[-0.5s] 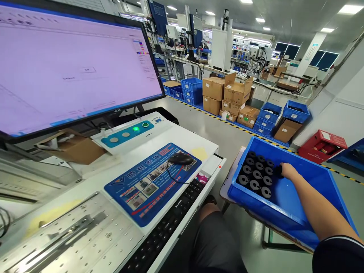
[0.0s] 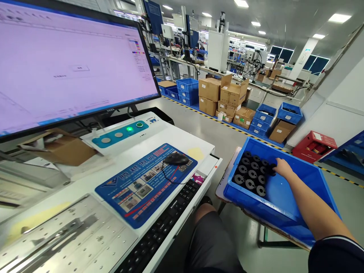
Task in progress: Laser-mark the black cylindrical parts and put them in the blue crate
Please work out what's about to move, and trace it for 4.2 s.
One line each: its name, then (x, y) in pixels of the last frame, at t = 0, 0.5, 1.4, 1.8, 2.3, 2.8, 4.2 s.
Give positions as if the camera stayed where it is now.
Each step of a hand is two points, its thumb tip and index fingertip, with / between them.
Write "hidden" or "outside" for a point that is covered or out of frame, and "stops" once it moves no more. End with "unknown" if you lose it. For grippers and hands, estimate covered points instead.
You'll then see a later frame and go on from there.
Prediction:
black cylindrical part: (271, 170) (268, 193) hidden hidden hidden hidden hidden
right hand: (275, 167)/(275, 159) outside outside outside outside outside outside

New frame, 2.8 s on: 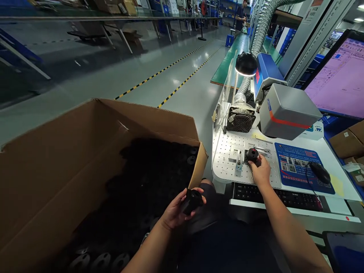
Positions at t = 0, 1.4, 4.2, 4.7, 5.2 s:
black cylindrical part: (253, 155) (252, 155) outside outside hidden
black cylindrical part: (192, 202) (195, 202) hidden hidden (264, 236)
right hand: (251, 161)/(257, 154) (265, 205)/(261, 195) outside outside (302, 265)/(308, 241)

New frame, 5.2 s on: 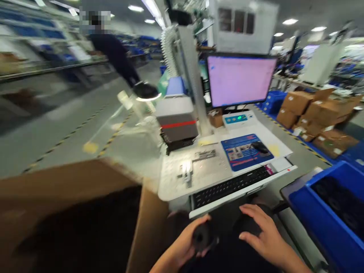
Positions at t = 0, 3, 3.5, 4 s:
black cylindrical part: (202, 237) (193, 168) stops
left hand: (208, 219)/(212, 240) (71, 251)/(55, 264) unknown
right hand: (241, 238)/(240, 213) (194, 173)/(201, 160) (194, 174)/(200, 163) (214, 187)/(213, 182)

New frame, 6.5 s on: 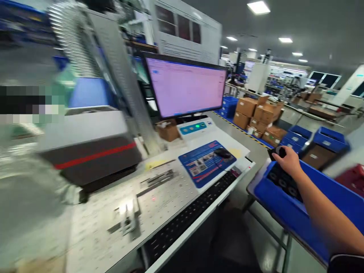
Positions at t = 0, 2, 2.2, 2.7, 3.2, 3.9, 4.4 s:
black cylindrical part: hidden outside outside outside (147, 206) (143, 205) (148, 203)
right hand: (274, 154)/(279, 149) outside outside outside (139, 217)/(151, 195) (140, 214)/(156, 189) (149, 210)/(157, 197)

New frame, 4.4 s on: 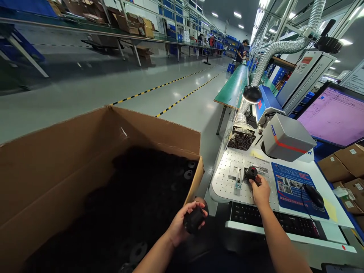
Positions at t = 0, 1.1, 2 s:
right hand: (252, 180)/(255, 175) (261, 229)/(258, 221) (260, 226)/(258, 219)

